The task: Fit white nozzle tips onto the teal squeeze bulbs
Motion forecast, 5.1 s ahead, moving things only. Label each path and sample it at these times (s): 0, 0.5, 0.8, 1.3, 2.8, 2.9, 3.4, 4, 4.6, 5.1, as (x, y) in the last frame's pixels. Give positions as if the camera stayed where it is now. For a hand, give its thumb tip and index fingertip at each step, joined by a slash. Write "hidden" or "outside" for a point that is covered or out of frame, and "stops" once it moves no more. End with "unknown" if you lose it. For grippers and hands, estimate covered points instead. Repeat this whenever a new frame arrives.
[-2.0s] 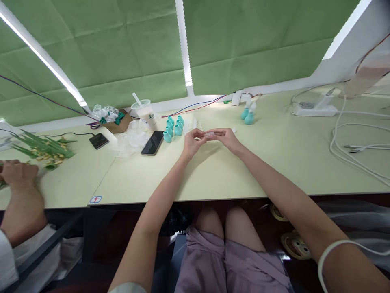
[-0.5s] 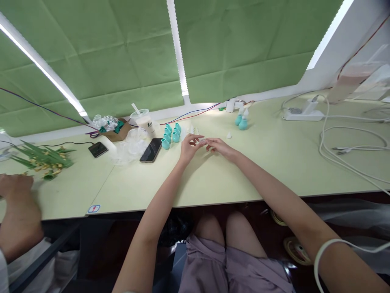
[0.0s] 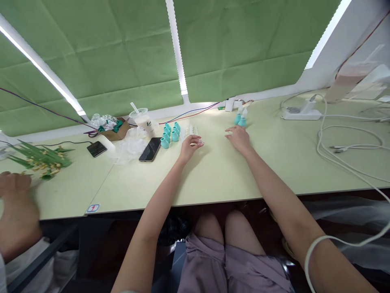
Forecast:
white nozzle with clear cap: (199, 143) (201, 143) (201, 143) (204, 147) (211, 136) (211, 135) (211, 134) (212, 137) (211, 142) (210, 145)
small white collar: (229, 134) (205, 140) (205, 142) (207, 146) (207, 137) (208, 136) (208, 135) (208, 138) (207, 143) (206, 145)
teal squeeze bulb: (165, 143) (165, 143) (165, 143) (165, 143) (164, 143) (163, 142) (188, 136) (198, 142) (199, 145) (200, 147)
left hand: (204, 143)/(201, 138) (204, 142)/(205, 142) (203, 142)/(204, 142) (206, 146)/(207, 145) (168, 144)/(160, 143) (167, 143)/(161, 142) (190, 137)/(188, 131) (203, 143)/(201, 138) (204, 145)/(202, 142) (204, 147)/(203, 144)
right hand: (227, 134)/(225, 130) (206, 140)/(207, 138) (206, 142)/(206, 139) (206, 146)/(207, 145) (209, 138)/(208, 137) (210, 138)/(208, 136) (211, 137)/(207, 134) (209, 139)/(207, 136) (207, 144)/(205, 142) (207, 145)/(205, 145)

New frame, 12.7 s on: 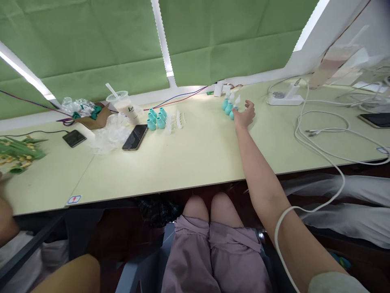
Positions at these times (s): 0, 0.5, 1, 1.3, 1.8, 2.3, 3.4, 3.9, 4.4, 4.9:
white nozzle tip: hidden hidden hidden hidden hidden (162, 120) (175, 122) (178, 124) stops
right hand: (237, 107)/(246, 101) (237, 108)/(246, 101) (236, 109)/(243, 97) (212, 115)/(209, 106) (183, 126)/(181, 121) (179, 117)/(180, 118) (186, 125)/(184, 128) (178, 120)/(180, 120) (180, 122)/(181, 122) (180, 125)/(182, 124)

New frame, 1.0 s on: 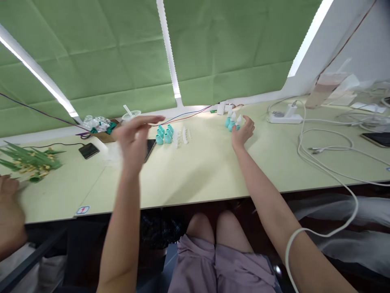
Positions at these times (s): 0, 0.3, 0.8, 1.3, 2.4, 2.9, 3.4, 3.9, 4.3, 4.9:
white nozzle tip: hidden hidden hidden (169, 136) (181, 137) (184, 139) (185, 140) stops
left hand: (152, 124)/(158, 118) (159, 139)/(166, 135) (162, 140)/(168, 135) (166, 137)/(171, 132) (182, 138)/(179, 136) (185, 142)/(184, 140) (185, 141)/(186, 141) stops
right hand: (238, 126)/(244, 116) (216, 132)/(212, 124) (188, 141)/(186, 137) (185, 133)/(186, 134) (191, 140)/(189, 143) (184, 136)/(186, 136) (185, 138)/(186, 137) (186, 140)/(187, 139) (186, 142)/(188, 139) (188, 143)/(188, 140)

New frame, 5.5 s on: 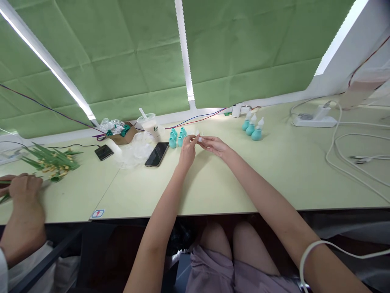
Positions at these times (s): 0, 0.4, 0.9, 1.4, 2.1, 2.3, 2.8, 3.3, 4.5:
white nozzle tip: (200, 139) (208, 133) (213, 130) (214, 131) (214, 131) (214, 131) (215, 131) (215, 131) (202, 143)
clear nozzle cap: hidden hidden hidden hidden (184, 147) (183, 147) (185, 146) (186, 146) (199, 145)
left hand: (194, 142)/(203, 135) (179, 139)/(183, 133) (181, 146)/(185, 140) (182, 146)/(184, 144) (183, 149)/(183, 145) (182, 147)/(183, 144) (185, 148)/(184, 145) (185, 149)/(186, 146) (202, 147)/(199, 145)
right hand: (200, 140)/(200, 138) (209, 131)/(211, 133) (215, 126)/(214, 131) (214, 128)/(214, 131) (214, 129)/(214, 131) (215, 128)/(214, 131) (215, 127)/(215, 131) (216, 127)/(216, 130) (200, 145)/(202, 142)

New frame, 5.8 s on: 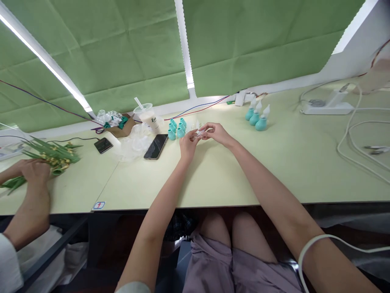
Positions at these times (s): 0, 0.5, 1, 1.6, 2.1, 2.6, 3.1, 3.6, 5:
white nozzle tip: (200, 133) (197, 134) (183, 131) (183, 132) (189, 135) (194, 135) stops
clear nozzle cap: (198, 133) (195, 135) (181, 132) (182, 133) (187, 136) (191, 136) stops
small white collar: hidden hidden hidden (196, 139) (196, 135) stops
left hand: (202, 136)/(198, 130) (194, 128)/(193, 124) (182, 127)/(183, 127) (183, 129)/(184, 129) (188, 130)/(190, 130) (194, 133)/(196, 134) stops
right hand: (199, 134)/(200, 131) (198, 135)/(198, 131) (203, 135)/(200, 133) (195, 141)/(195, 141) (194, 140)/(195, 141) (195, 130)/(194, 132) (195, 132)/(195, 133) (196, 132)/(194, 133) (197, 130)/(195, 128)

